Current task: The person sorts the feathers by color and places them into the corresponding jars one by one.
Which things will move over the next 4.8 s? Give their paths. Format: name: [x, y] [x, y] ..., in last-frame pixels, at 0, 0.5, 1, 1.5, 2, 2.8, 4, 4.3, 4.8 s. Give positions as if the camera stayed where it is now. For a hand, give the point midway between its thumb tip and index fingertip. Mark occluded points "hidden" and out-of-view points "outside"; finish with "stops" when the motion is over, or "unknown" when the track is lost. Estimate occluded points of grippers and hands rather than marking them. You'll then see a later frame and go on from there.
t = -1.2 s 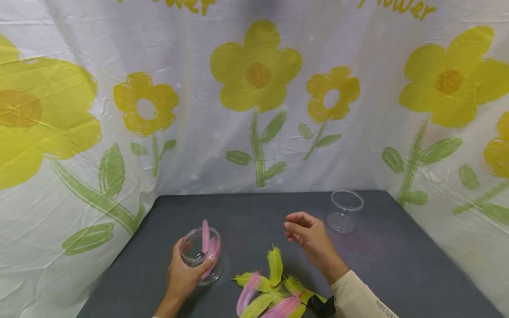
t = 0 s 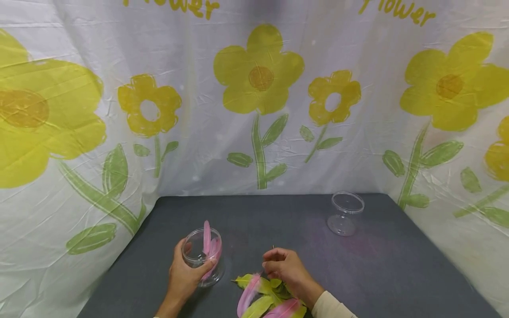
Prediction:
pink feather: [248, 294] [248, 294] [251, 295] [254, 285] [257, 255] [232, 221] [207, 237] [203, 241] [202, 246]
right hand: [258, 261] [257, 269] [255, 273] [260, 262] [267, 237] [243, 204] [216, 218] [212, 222] [209, 226]

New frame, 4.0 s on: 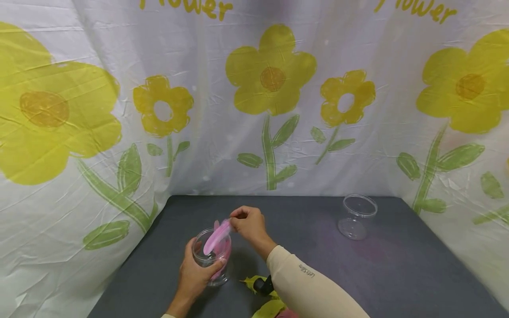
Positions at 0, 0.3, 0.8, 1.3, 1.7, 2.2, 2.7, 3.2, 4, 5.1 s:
pink feather: [217, 237] [214, 241] [213, 245] [212, 248] [212, 250] [220, 253] [222, 254] [222, 254] hidden hidden
right hand: [226, 218] [222, 222] [219, 226] [218, 227] [214, 232] [214, 231] [225, 219] [247, 207] [294, 209] [322, 258]

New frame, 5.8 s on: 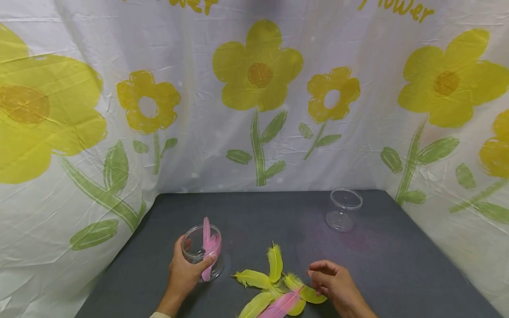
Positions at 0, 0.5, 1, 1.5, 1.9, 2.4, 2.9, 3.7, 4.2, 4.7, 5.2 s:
pink feather: [281, 306] [281, 306] [281, 306] [280, 305] [281, 304] [283, 280] [274, 239] [222, 223] [207, 237] [204, 246] [206, 249]
right hand: [302, 267] [299, 277] [299, 283] [296, 284] [297, 283] [305, 258] [296, 222] [242, 204] [223, 214] [212, 226] [210, 228]

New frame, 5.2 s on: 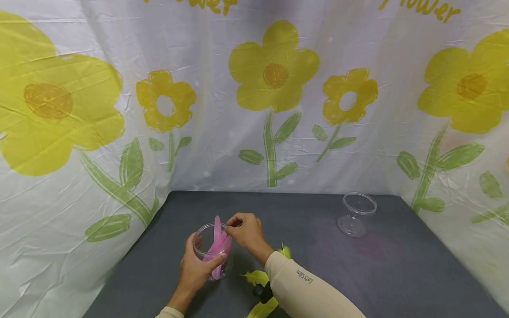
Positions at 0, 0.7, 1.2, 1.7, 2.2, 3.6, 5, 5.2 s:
clear plastic jar: [214, 251] [213, 251] [214, 249] [218, 241] [225, 229] [230, 214] stops
pink feather: [217, 247] [217, 248] [219, 246] [223, 238] [230, 225] [232, 216] stops
right hand: [222, 227] [222, 228] [232, 226] [247, 225] [262, 222] [302, 216] [362, 203] [360, 204]

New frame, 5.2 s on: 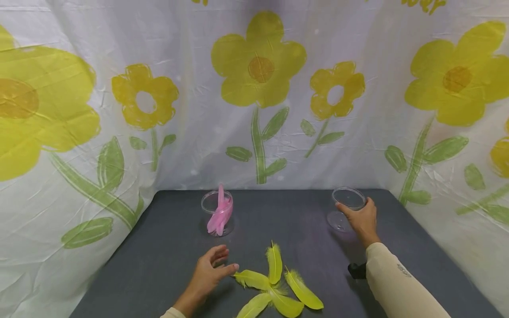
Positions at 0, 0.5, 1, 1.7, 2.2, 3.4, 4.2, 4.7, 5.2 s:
clear plastic jar: [346, 209] [345, 210] [345, 212] [347, 231] [347, 247] [346, 251] stops
left hand: [228, 253] [229, 256] [227, 256] [230, 255] [229, 255] [229, 267] [229, 272] stops
right hand: [348, 199] [346, 201] [345, 202] [348, 221] [349, 236] stops

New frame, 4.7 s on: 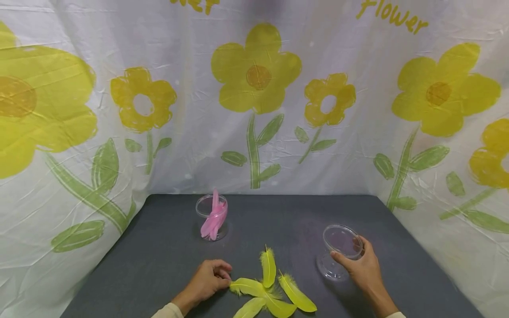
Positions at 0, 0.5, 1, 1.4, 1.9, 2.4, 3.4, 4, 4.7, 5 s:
yellow feather: [248, 287] [248, 286] [251, 268] [261, 254] [286, 239] [316, 235] [336, 240] [327, 248] [333, 266] [333, 266]
left hand: [227, 277] [226, 274] [227, 263] [237, 249] [261, 233] [291, 227] [314, 234] [314, 231] [304, 225] [287, 224]

